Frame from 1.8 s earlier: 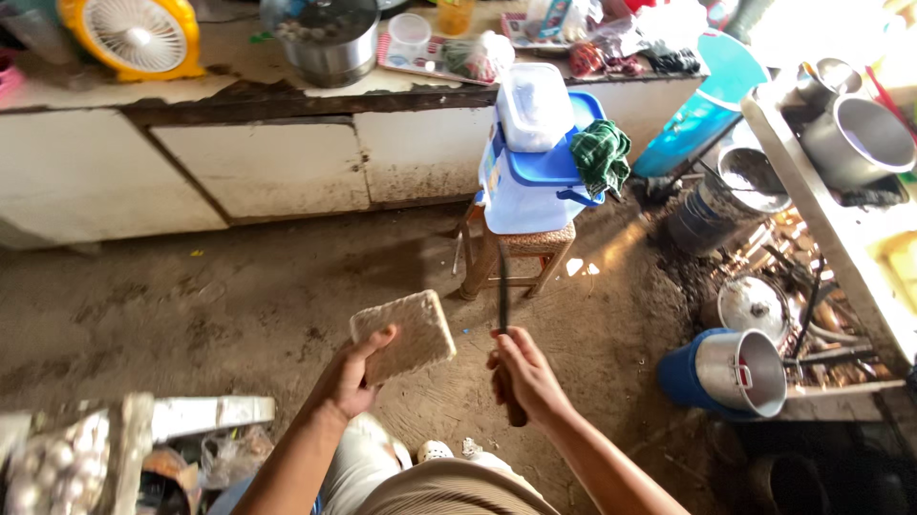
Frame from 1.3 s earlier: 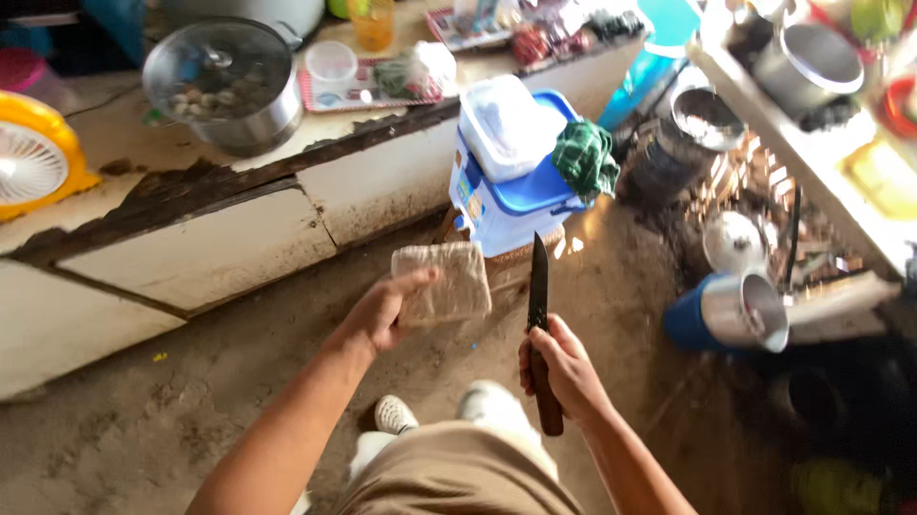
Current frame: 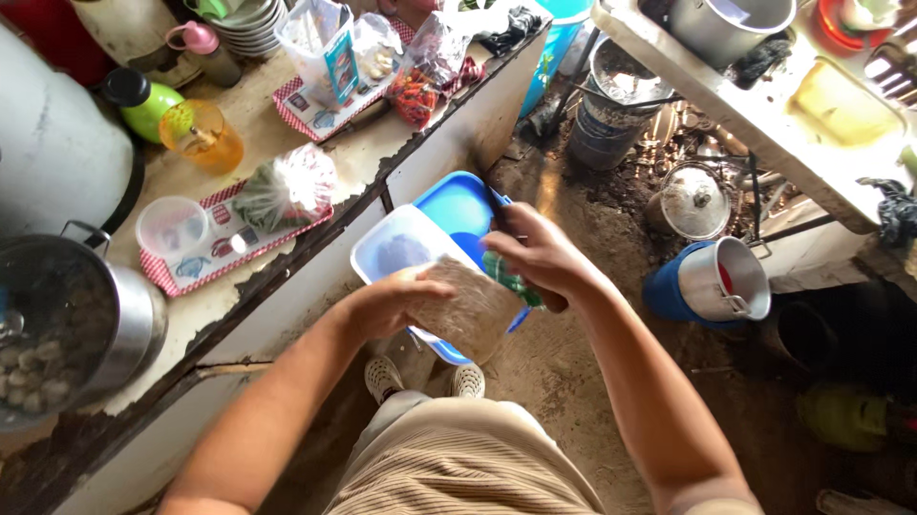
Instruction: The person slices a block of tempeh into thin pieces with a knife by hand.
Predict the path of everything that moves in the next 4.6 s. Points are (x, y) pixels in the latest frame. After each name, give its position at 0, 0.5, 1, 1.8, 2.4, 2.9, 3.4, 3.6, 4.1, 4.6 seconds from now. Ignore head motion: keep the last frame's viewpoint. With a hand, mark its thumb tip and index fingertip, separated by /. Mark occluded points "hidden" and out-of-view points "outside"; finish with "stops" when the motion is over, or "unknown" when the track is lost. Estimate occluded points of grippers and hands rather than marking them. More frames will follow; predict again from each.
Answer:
kitchen knife with wooden handle: (512, 233) (531, 259) (530, 241) (527, 208) (530, 183) (530, 176) (528, 171) (527, 170) (523, 168) (523, 163)
block of tempeh: (464, 308) (477, 210) (485, 189) (488, 158) (503, 142) (512, 138) (520, 134) (522, 130) (527, 133) (533, 135)
left hand: (448, 289)/(470, 274) (465, 191)/(474, 186) (474, 168)/(482, 167) (481, 137)/(487, 140) (497, 121)/(502, 127) (508, 119)/(512, 124) (518, 112)/(523, 121) (520, 109)/(525, 118) (524, 113)/(531, 119) (531, 113)/(538, 121)
right hand: (487, 241)/(493, 229) (526, 259)/(526, 272) (527, 238)/(522, 249) (522, 203)/(517, 215) (526, 178)/(521, 187) (525, 172)/(520, 182) (523, 167)/(517, 177) (523, 165)/(517, 177) (519, 165)/(512, 176) (519, 158)/(513, 170)

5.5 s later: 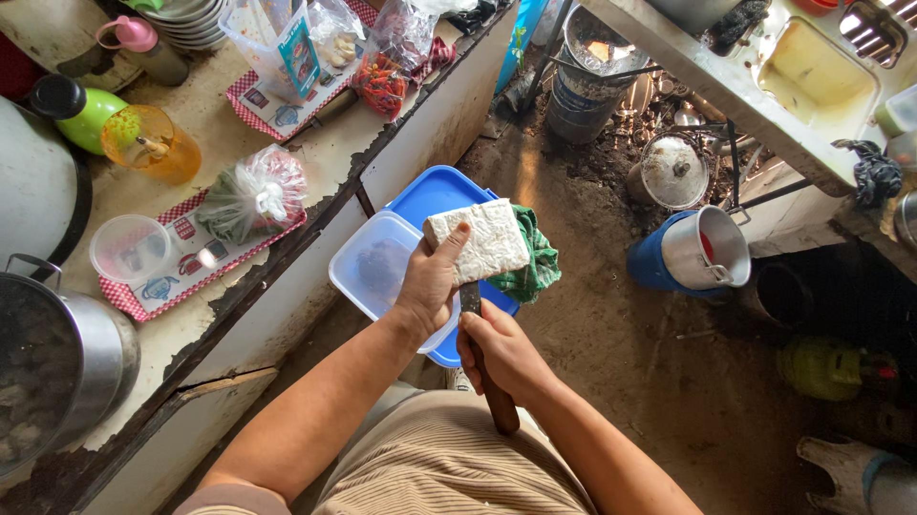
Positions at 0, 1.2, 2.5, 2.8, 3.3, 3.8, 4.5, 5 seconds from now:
kitchen knife with wooden handle: (473, 315) (474, 316) (444, 320) (441, 322) (436, 345) (476, 309) stops
block of tempeh: (477, 242) (490, 248) (443, 248) (440, 255) (370, 284) (364, 290) (400, 273) (403, 276)
thin tempeh slice with white rind: hidden hidden hidden hidden (398, 286) (392, 312) stops
left hand: (462, 225)/(466, 220) (474, 243)/(485, 242) (423, 253)/(432, 243) (424, 262)/(427, 249) (378, 296)/(368, 280) (333, 308)/(338, 274) (377, 261)/(395, 246) (381, 263)/(395, 246)
right hand: (464, 313)/(462, 327) (468, 310)/(464, 322) (437, 313)/(435, 326) (436, 319)/(434, 332) (434, 343)/(439, 359) (473, 308)/(473, 324) stops

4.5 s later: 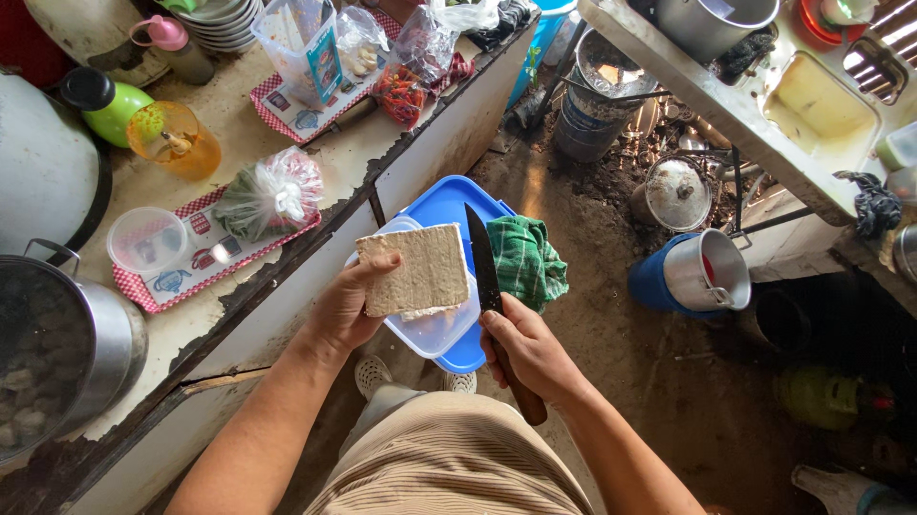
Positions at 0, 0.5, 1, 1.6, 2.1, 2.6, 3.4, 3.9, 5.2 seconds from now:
block of tempeh: (413, 270) (415, 273) (417, 271) (427, 272) (432, 271) (442, 270) (457, 267) (465, 264) (480, 238)
left hand: (392, 258)/(409, 245) (396, 260)/(408, 244) (399, 259)/(411, 241) (410, 257)/(422, 242) (414, 254)/(424, 242) (425, 252)/(435, 245) (443, 249)/(455, 244) (455, 246)/(465, 240) (465, 227)/(470, 217)
right hand: (487, 312)/(481, 325) (483, 314)/(479, 328) (481, 314)/(477, 328) (480, 317)/(479, 334) (477, 321)/(476, 338) (477, 322)/(473, 336) (474, 320)/(474, 338) (470, 320)/(471, 339) (476, 311)/(473, 327)

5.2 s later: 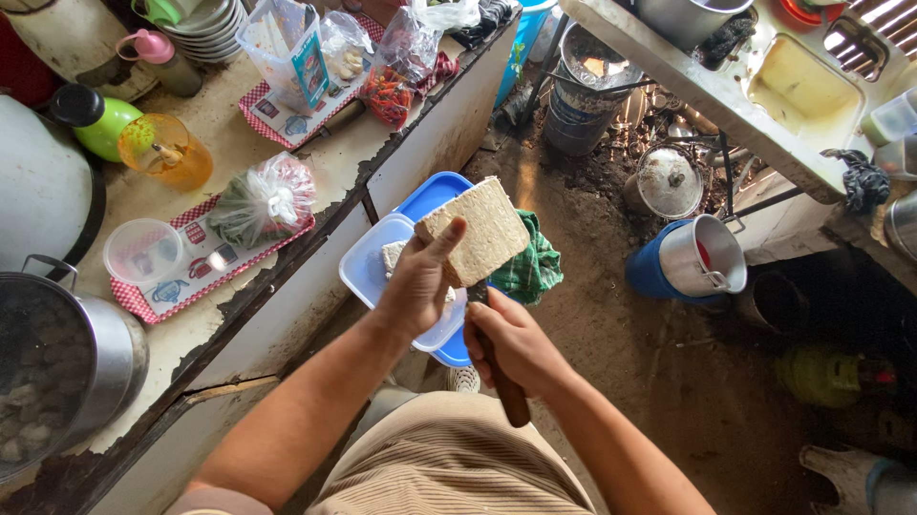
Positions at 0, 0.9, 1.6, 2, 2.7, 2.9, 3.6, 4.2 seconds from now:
kitchen knife with wooden handle: (480, 315) (491, 328) (472, 316) (466, 316) (433, 332) (427, 332) (478, 285) (489, 293)
block of tempeh: (473, 232) (451, 220) (470, 234) (475, 236) (382, 274) (371, 277) (371, 263) (411, 259)
thin tempeh slice: hidden hidden hidden hidden (417, 269) (410, 274) (418, 303) (418, 303)
left hand: (456, 222)/(462, 213) (434, 205)/(456, 203) (456, 222)/(471, 217) (463, 224)/(477, 220) (400, 270)/(399, 255) (379, 273)/(376, 258) (338, 275)/(342, 249) (389, 249)/(401, 236)
right hand: (472, 304)/(470, 320) (482, 322)/(479, 336) (464, 305)/(462, 322) (459, 302)/(454, 317) (426, 326)/(433, 343) (427, 329)/(434, 346) (478, 291)/(478, 297) (482, 294)/(484, 311)

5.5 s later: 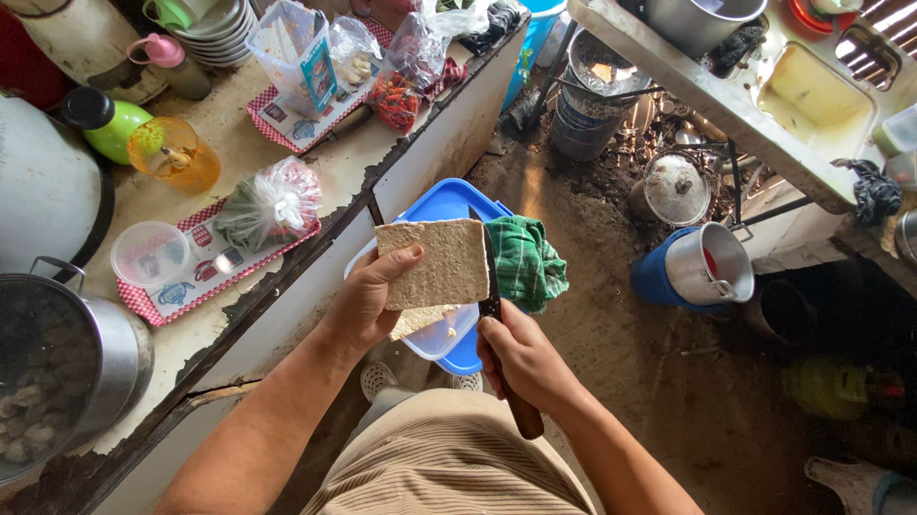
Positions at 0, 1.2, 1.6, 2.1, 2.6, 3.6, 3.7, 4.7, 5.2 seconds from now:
kitchen knife with wooden handle: (491, 319) (480, 310) (481, 307) (483, 305) (475, 305) stops
block of tempeh: (433, 265) (456, 255) (463, 252) (469, 249) (474, 246) (485, 238) (485, 240) (484, 233) (497, 244)
left hand: (412, 248)/(423, 235) (438, 238)/(451, 230) (438, 226)/(456, 224) (441, 220)/(460, 221) (447, 216)/(467, 220) (454, 215)/(476, 216) (457, 219)/(478, 216) (463, 216)/(485, 218) (472, 231)/(496, 236)
right hand: (484, 319)/(480, 332) (473, 310)/(477, 329) (474, 306)/(475, 326) (474, 304)/(479, 324) (466, 303)/(470, 322) (460, 309)/(459, 325) (466, 309)/(464, 325) (469, 303)/(469, 319) (465, 303)/(462, 316)

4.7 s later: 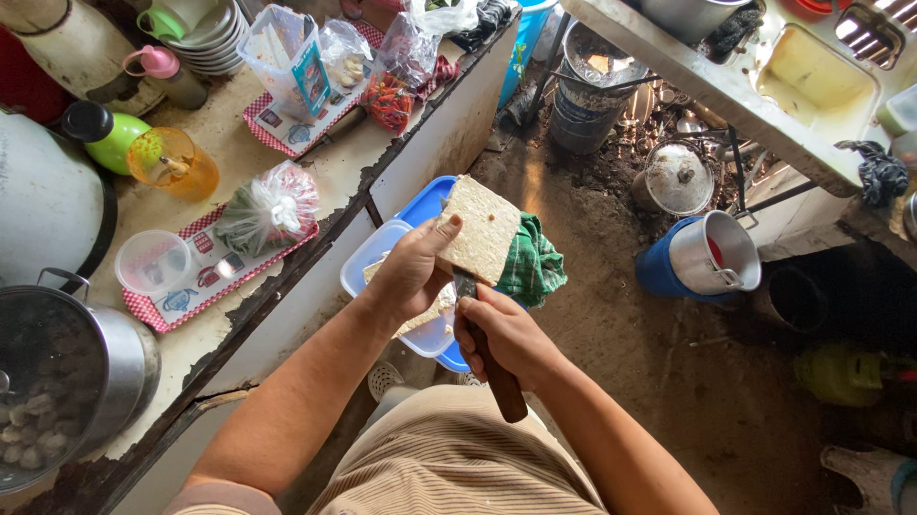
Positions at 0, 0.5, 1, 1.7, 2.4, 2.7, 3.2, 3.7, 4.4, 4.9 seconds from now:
kitchen knife with wooden handle: (468, 303) (464, 307) (415, 333) (469, 324) (487, 302) (487, 304) (482, 308) (482, 306) (485, 314) (484, 314)
block of tempeh: (476, 230) (489, 241) (379, 288) (301, 288) (406, 263) (407, 265) (407, 266) (418, 262) (429, 261) (446, 257)
thin tempeh slice: hidden hidden (399, 268) (355, 256) stops
left hand: (454, 214)/(476, 215) (463, 229)/(488, 233) (365, 276)/(392, 261) (269, 305)/(284, 280) (378, 251)/(394, 240) (381, 253)/(393, 240) (383, 250)/(398, 241) (399, 249)/(411, 239) (409, 246)/(420, 236) (425, 238)/(437, 230)
right hand: (463, 300)/(463, 316) (459, 300)/(456, 314) (410, 330)/(418, 346) (467, 326)/(468, 342) (480, 305)/(475, 319) (481, 305)/(478, 321) (476, 308)/(475, 325) (474, 304)/(473, 320) (478, 315)/(477, 331) (478, 312)/(476, 329)

